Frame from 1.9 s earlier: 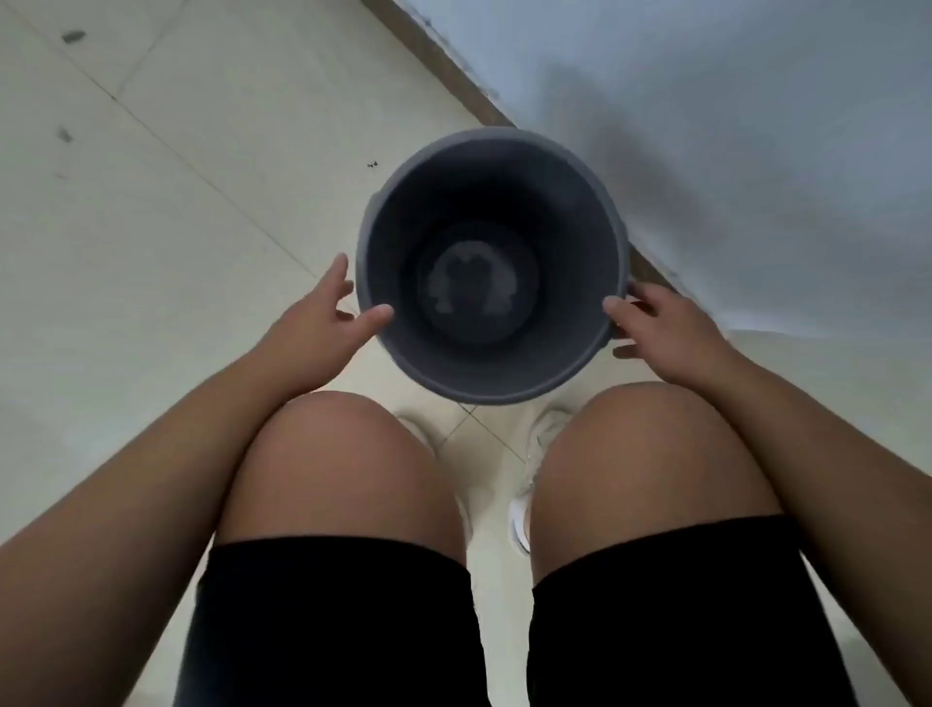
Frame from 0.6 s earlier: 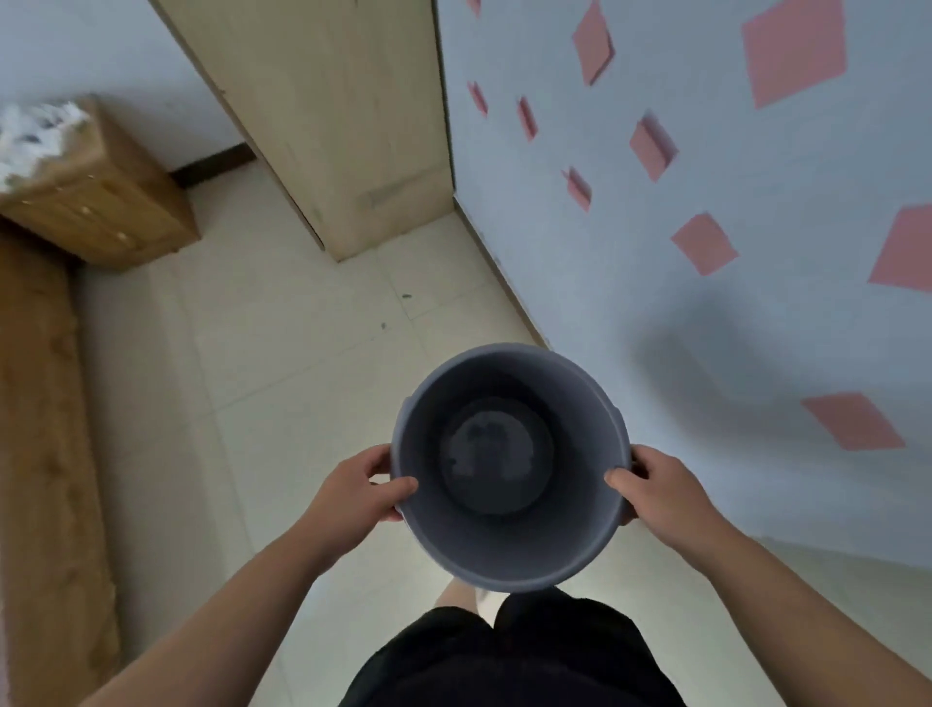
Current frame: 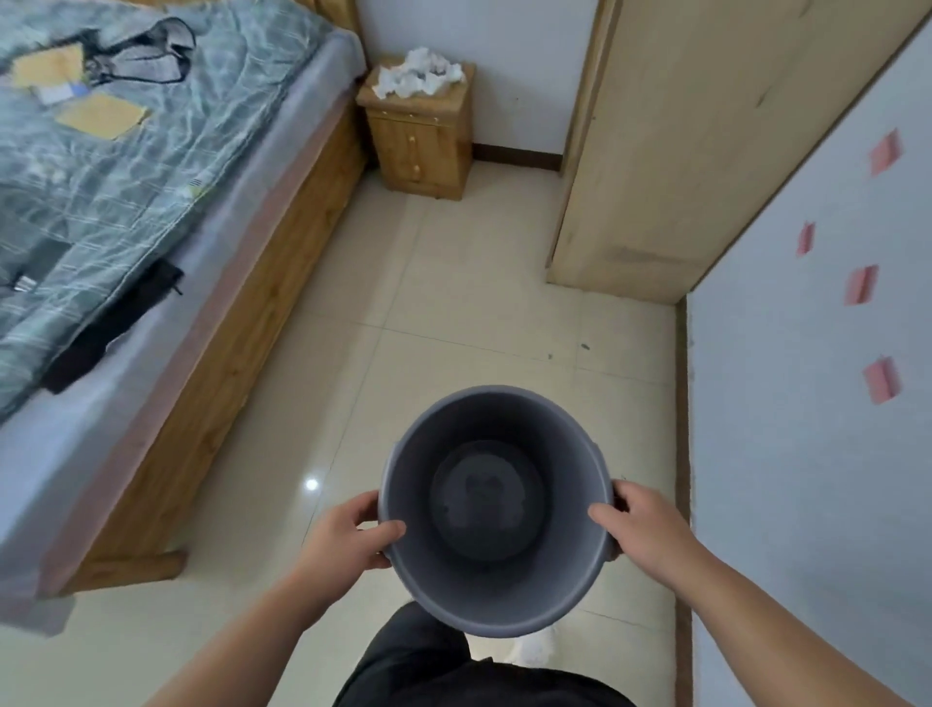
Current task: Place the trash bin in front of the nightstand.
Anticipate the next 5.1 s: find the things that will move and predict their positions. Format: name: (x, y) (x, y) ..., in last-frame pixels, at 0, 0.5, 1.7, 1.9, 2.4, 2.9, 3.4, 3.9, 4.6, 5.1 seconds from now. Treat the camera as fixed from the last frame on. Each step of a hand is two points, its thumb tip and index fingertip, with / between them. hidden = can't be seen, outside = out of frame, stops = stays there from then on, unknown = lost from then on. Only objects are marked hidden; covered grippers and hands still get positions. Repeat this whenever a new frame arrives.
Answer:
gray plastic trash bin: (495, 510) (372, 388) (338, 122) (347, 96) (370, 48) (372, 39) (396, 121) (411, 172) (411, 163) (411, 163)
left hand: (399, 528)/(409, 508) (290, 407)/(300, 393) (284, 124)/(288, 117) (295, 100)/(299, 98) (324, 53)/(323, 53) (331, 41)/(332, 42) (363, 121)/(363, 121) (382, 171)/(383, 168) (370, 132)/(372, 135) (369, 72)/(375, 74)
right hand: (594, 509)/(587, 514) (460, 378)/(452, 368) (397, 121)/(393, 118) (402, 93)/(399, 92) (420, 45)/(417, 43) (415, 40)/(412, 37) (430, 125)/(427, 122) (438, 175)/(439, 176) (441, 146)/(438, 149) (434, 80)/(433, 81)

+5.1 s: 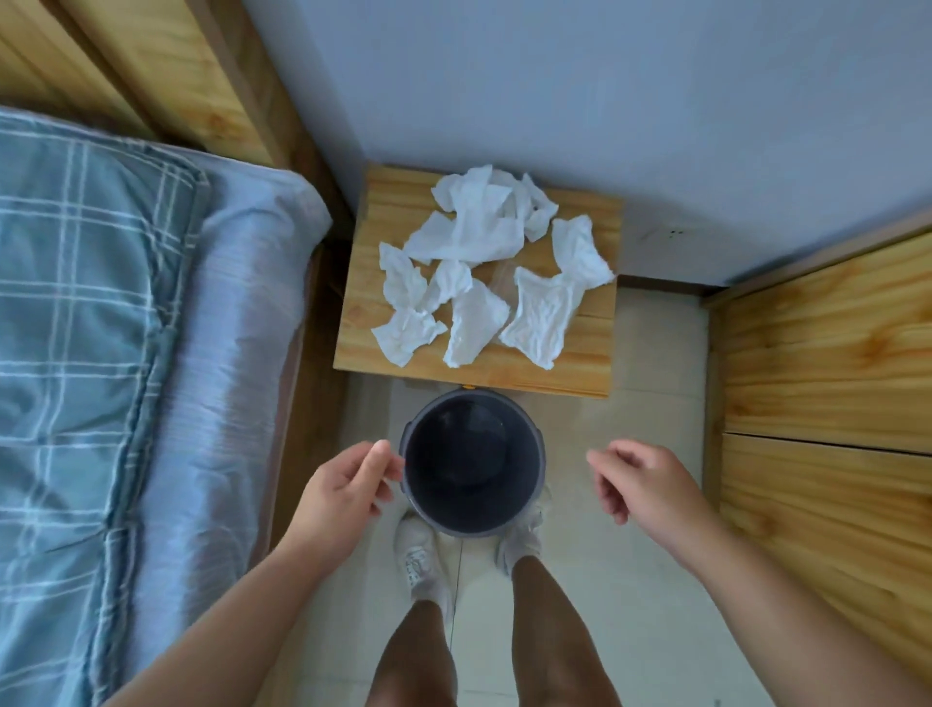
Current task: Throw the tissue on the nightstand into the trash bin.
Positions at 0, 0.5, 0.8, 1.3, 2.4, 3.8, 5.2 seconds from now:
white oblong tissue: (475, 321) (475, 321) (475, 321) (483, 338) (444, 462) (452, 437) (452, 437)
white wrinkled tissue: (542, 315) (542, 315) (542, 315) (539, 307) (501, 459) (477, 451) (477, 451)
white ragged tissue: (403, 306) (403, 306) (403, 306) (403, 306) (403, 306) (407, 299) (434, 425)
white crumpled tissue: (581, 252) (581, 252) (581, 252) (581, 252) (581, 252) (574, 254) (532, 429)
left hand: (378, 443)/(404, 466) (475, 343)/(473, 328) (476, 345)/(468, 323) (472, 330)/(475, 323) (432, 470)/(435, 473) (433, 339)/(407, 286) (424, 444)/(431, 434)
right hand: (591, 459)/(602, 493) (566, 345)/(574, 320) (536, 348)/(541, 293) (555, 311)/(552, 317) (511, 460)/(524, 478) (583, 284)/(582, 253) (547, 451)/(545, 455)

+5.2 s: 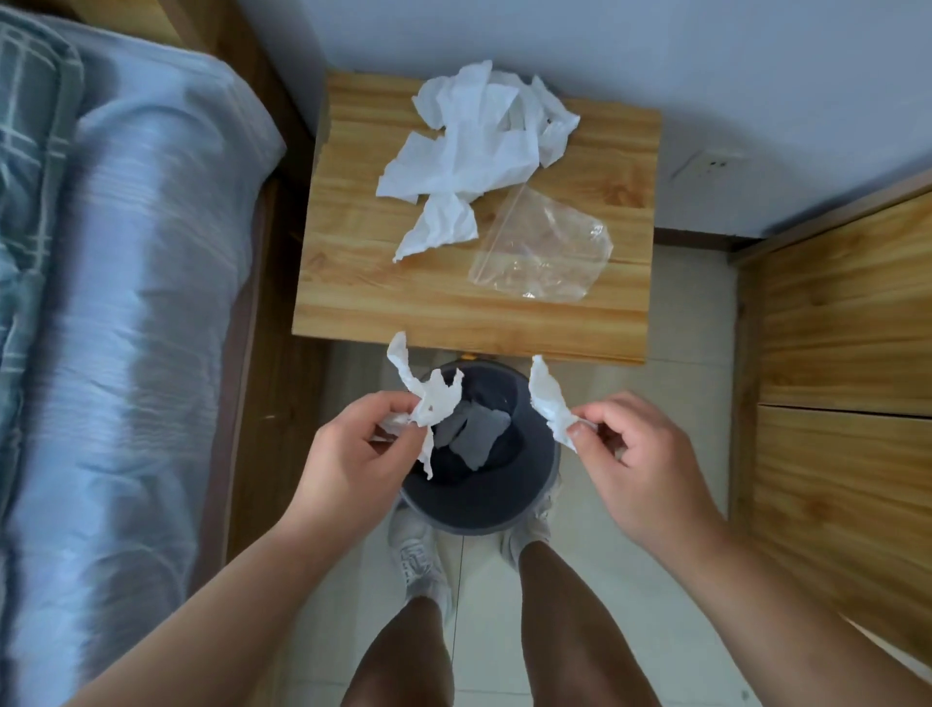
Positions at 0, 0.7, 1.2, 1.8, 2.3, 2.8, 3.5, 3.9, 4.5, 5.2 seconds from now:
white ragged tissue: (427, 399) (449, 459) (452, 421) hidden hidden hidden hidden hidden hidden hidden
white crumpled tissue: (552, 402) (503, 437) (491, 412) (491, 412) (491, 412) (491, 412) hidden hidden hidden hidden
small white tissue: (438, 226) (438, 226) (438, 226) (438, 226) (456, 225) (451, 207) (437, 424) (435, 445) hidden hidden
large flat white tissue: (456, 163) (456, 163) (456, 163) (456, 163) (450, 164) (475, 129) (526, 412) (500, 453) (471, 417) hidden
left hand: (413, 425)/(423, 411) (454, 467)/(460, 448) (453, 462)/(463, 441) (430, 240)/(428, 227) (456, 227)/(439, 195) (434, 207)/(438, 203) (411, 426)/(420, 430) (419, 447)/(424, 437) (437, 423)/(441, 407) (492, 163)/(489, 135)
right hand: (580, 430)/(577, 436) (508, 447)/(506, 439) (523, 434)/(516, 426) (549, 211)/(543, 203) (507, 186)/(495, 144) (539, 151)/(570, 180) (564, 460)/(614, 490) (524, 456)/(544, 470) (521, 432)/(516, 437) (574, 155)/(570, 152)

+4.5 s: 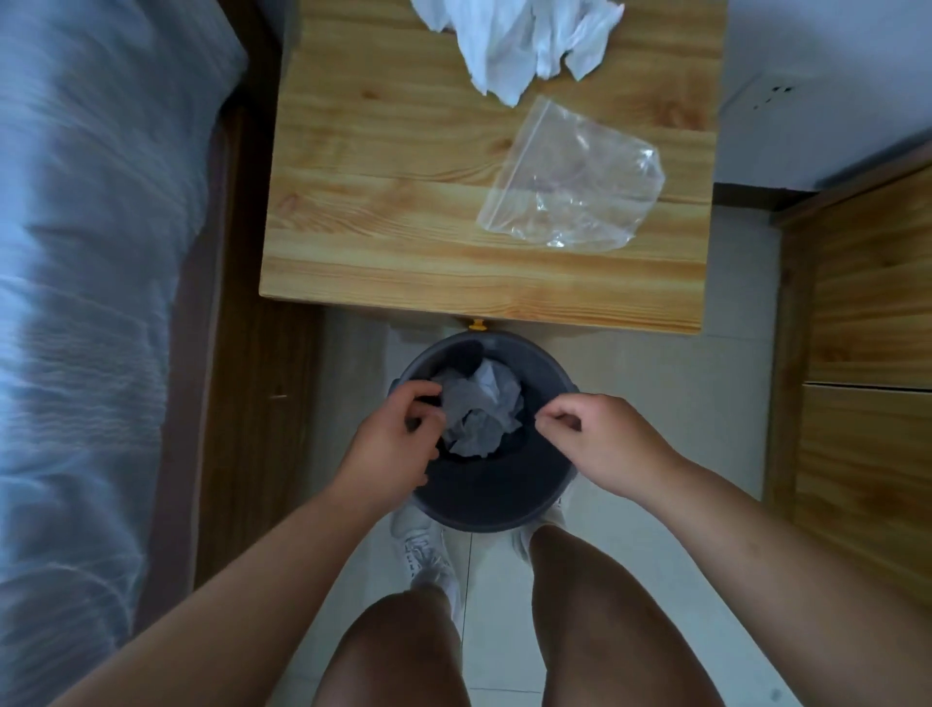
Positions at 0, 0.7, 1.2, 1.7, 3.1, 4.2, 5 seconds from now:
white folded tissue: (484, 36) (484, 36) (482, 64) (493, 70) (425, 430) hidden hidden
white crumpled tissue: (593, 35) (593, 35) (565, 60) (591, 73) (535, 440) hidden hidden
white twisted tissue: (549, 32) (549, 32) (549, 32) (547, 44) (491, 107) stops
left hand: (440, 408)/(444, 389) (509, 63)/(504, 25) (505, 50)/outside outside (412, 417)/(426, 411) (473, 346)/(485, 338) (501, 154)/(512, 88)
right hand: (540, 419)/(533, 425) (617, 56)/(612, 53) (545, 60)/outside (582, 71)/(602, 18) (577, 456)/(568, 455) (596, 366)/(586, 347) (580, 252)/(581, 167)

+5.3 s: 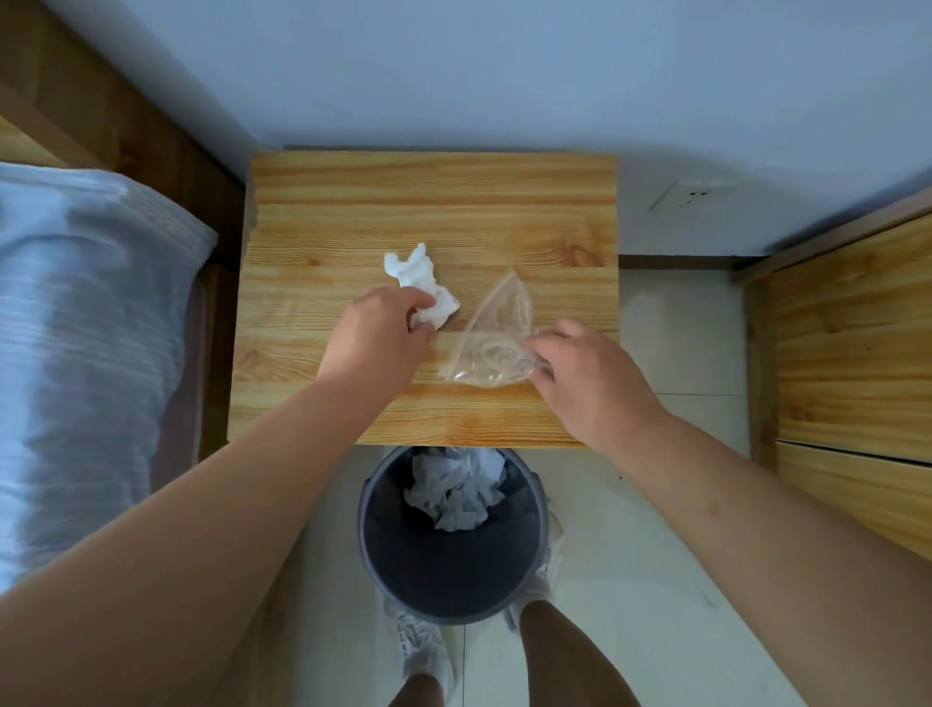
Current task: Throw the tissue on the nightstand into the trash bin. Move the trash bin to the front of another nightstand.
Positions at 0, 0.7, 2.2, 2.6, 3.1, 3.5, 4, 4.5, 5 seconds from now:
gray plastic trash bin: (453, 534) (453, 534) (454, 521) (451, 563) outside hidden hidden hidden hidden
white twisted tissue: (421, 286) (382, 467) hidden hidden hidden hidden hidden hidden hidden
clear plastic zip bag: (497, 338) (528, 482) (490, 507) (490, 507) (490, 507) (490, 507) (490, 507) hidden hidden
left hand: (420, 317)/(425, 293) (363, 517)/(371, 519) (376, 519)/(368, 489) (344, 565)/(343, 520) outside unknown
right hand: (536, 363)/(523, 341) (576, 517)/(581, 536) (526, 518)/(532, 508) (557, 553)/(555, 550) outside unknown

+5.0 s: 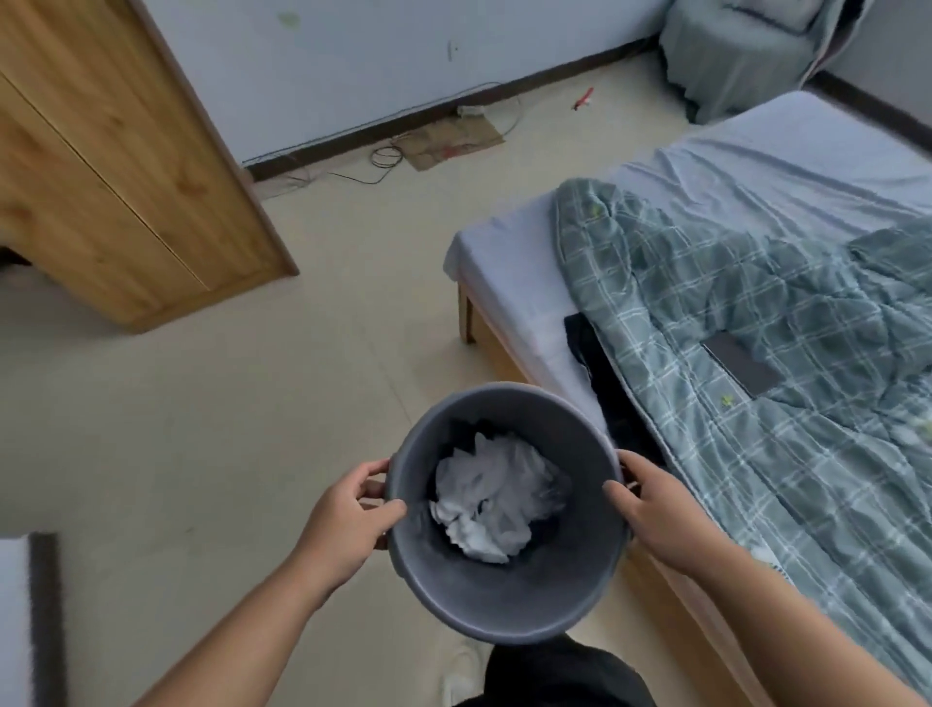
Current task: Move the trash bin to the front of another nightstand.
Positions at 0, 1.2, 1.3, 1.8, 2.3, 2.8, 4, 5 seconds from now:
gray plastic trash bin: (507, 512) (351, 138) (355, 123) (378, 42) (429, 5) (536, 2) outside outside
left hand: (401, 506)/(402, 466) (282, 142)/(282, 118) (288, 127)/(288, 105) (323, 39)/(322, 22) outside outside outside outside
right hand: (602, 481)/(590, 463) (415, 120)/(401, 109) (414, 105)/(401, 94) (432, 31)/(420, 21) (475, 2)/outside (577, 8)/(573, 2) outside outside

